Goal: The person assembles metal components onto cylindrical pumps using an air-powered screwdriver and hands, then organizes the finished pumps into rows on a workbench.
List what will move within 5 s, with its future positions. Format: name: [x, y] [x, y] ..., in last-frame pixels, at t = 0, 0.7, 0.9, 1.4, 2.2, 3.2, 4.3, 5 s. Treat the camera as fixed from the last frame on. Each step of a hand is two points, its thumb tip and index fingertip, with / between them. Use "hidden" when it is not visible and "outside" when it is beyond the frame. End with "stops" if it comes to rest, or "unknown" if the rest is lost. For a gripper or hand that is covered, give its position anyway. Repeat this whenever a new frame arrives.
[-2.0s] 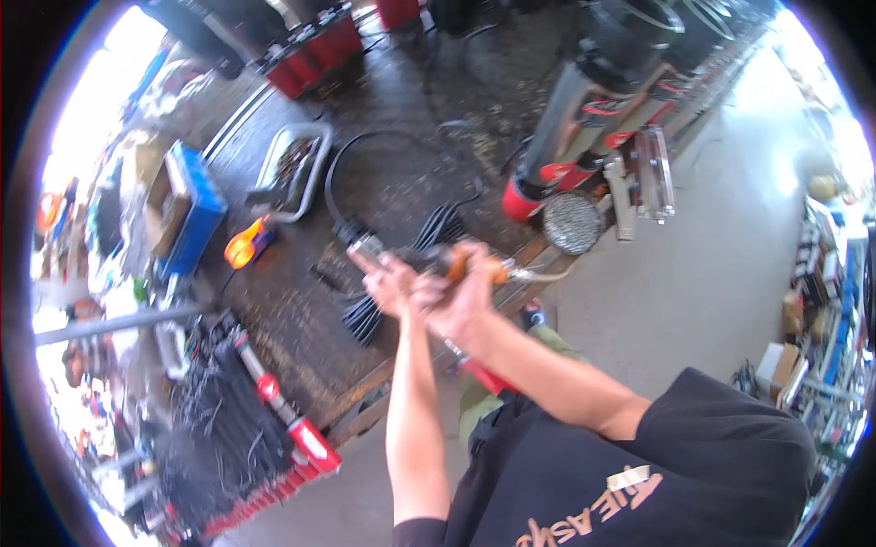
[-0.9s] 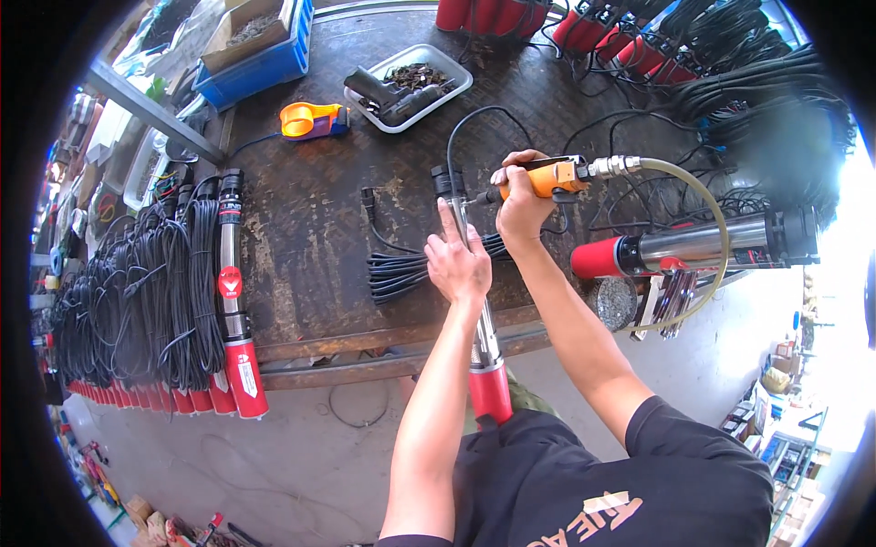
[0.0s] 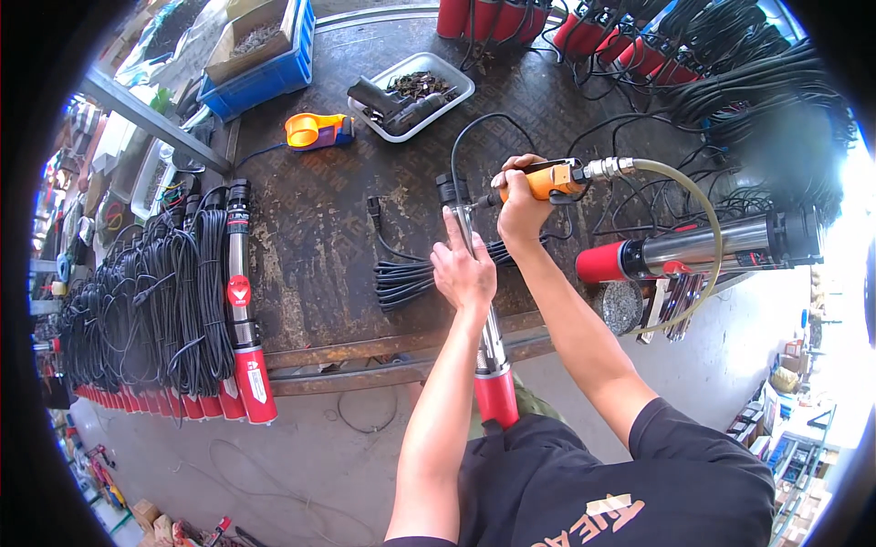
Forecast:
orange air screwdriver: [545, 182] [542, 178] [543, 180] [535, 187] [542, 186] [523, 189] [671, 429] [691, 439]
steel pump with red end: [483, 317] [483, 317] [483, 316] [485, 316] [491, 312] [491, 300] [480, 304] [480, 304]
left hand: [476, 239]/[443, 211] [476, 238]/[444, 210] [476, 238]/[444, 210] [477, 237]/[444, 210] [483, 238]/[452, 208] [492, 235]/[442, 222] [588, 292]/[592, 282] [620, 292]/[616, 296]
right hand: [507, 172]/[523, 160] [505, 171]/[519, 159] [507, 169]/[517, 162] [496, 178]/[507, 169] [502, 177]/[507, 163] [479, 184]/[489, 168] [661, 405]/[669, 398] [686, 413]/[693, 410]

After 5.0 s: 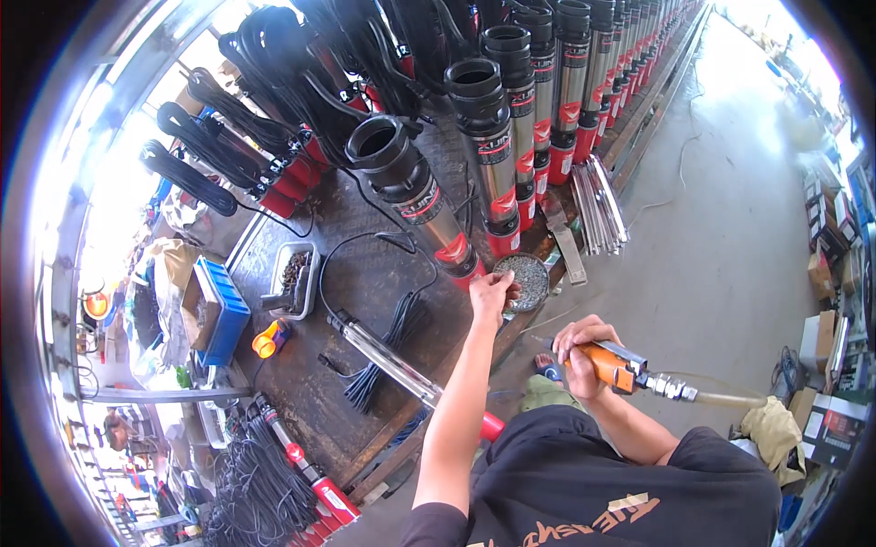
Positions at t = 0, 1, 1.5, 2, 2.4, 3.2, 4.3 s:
orange air screwdriver: [609, 366] [468, 396] [440, 363] [441, 373] [441, 369] [478, 376] [446, 356]
left hand: [509, 273]/[511, 279] [439, 391]/[447, 393] [447, 386]/[445, 406] [447, 382]/[447, 404] [429, 403]/[432, 398] [434, 399]/[440, 400] [435, 395]/[443, 406]
right hand: [574, 348]/[579, 341] [441, 398]/[438, 392] [423, 371]/[419, 362] [424, 384]/[421, 376] [422, 381]/[415, 374] [453, 383]/[445, 368] [422, 369]/[421, 360]

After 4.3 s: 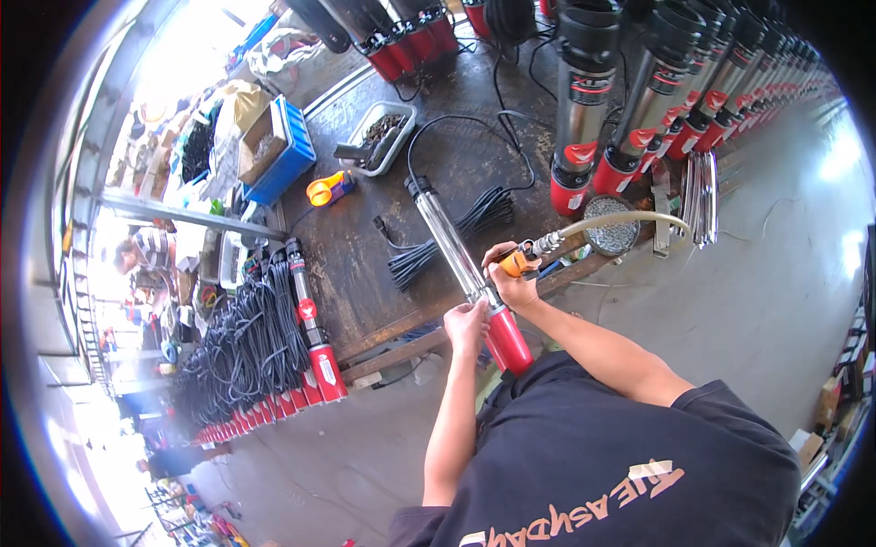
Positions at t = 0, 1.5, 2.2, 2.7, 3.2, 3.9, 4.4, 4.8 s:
orange air screwdriver: [517, 260] hidden hidden [600, 234] stops
steel pump with red end: [463, 269] [292, 329] [273, 360] [326, 317] [326, 309] stops
coiled black cable: [463, 230] [471, 228] [299, 303] [304, 313] stops
steel pump with red end: [582, 120] [582, 120] [582, 120] [582, 120] [582, 120] [582, 120] [496, 183] [507, 270]
left hand: [483, 298]/[486, 312] [350, 313]/[331, 309] [371, 275]/[398, 273] [292, 412]/[297, 403] [338, 431]/[354, 424] [579, 10]/outside [416, 146]/[419, 125] [562, 268]/[549, 241]
right hand: [488, 263]/[491, 254] [488, 224]/[477, 210] [315, 344]/[318, 314] [340, 342]/[328, 314] [422, 308]/[420, 275] [546, 250]/[545, 231] [621, 284]/[622, 256] [590, 197]/[596, 173]

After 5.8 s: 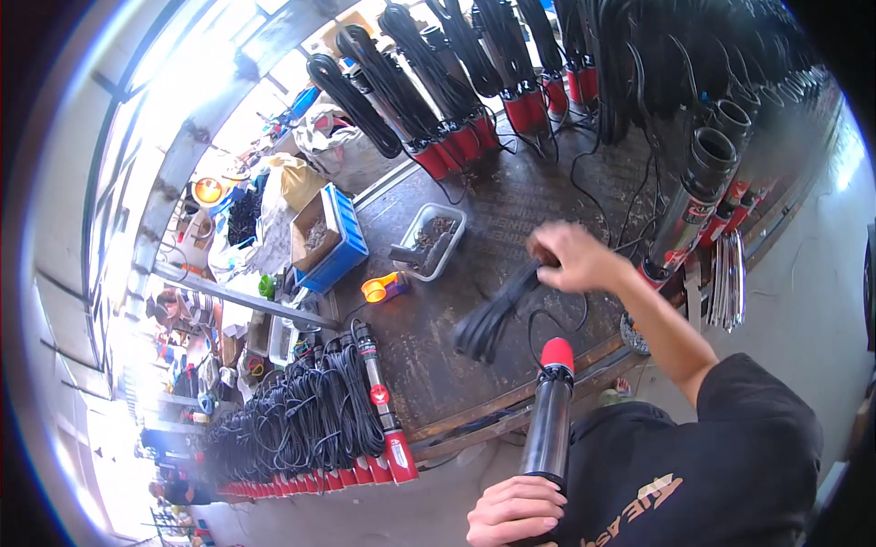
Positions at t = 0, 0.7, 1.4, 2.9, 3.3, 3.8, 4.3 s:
steel pump with red end: [549, 427] [531, 431] [482, 449] [607, 442] [570, 479] [583, 470] [580, 482]
coiled black cable: [504, 304] [511, 322] [532, 310] stops
perforated metal strip: [694, 307] [694, 307] [694, 307] [688, 295] [691, 298] [643, 335] [570, 355]
left hand: [551, 543]/[551, 521] [499, 546]/[505, 524] [389, 526]/[399, 512] [668, 493]/[657, 475] [580, 387]/[579, 389] [576, 360]/[579, 364] [542, 389]/[545, 371]
right hand: [547, 274]/[540, 252] [508, 335]/[501, 304] [542, 358]/[532, 365] [677, 298]/[696, 299] [693, 296]/[710, 301] [632, 347]/[632, 347] [590, 359]/[595, 355]

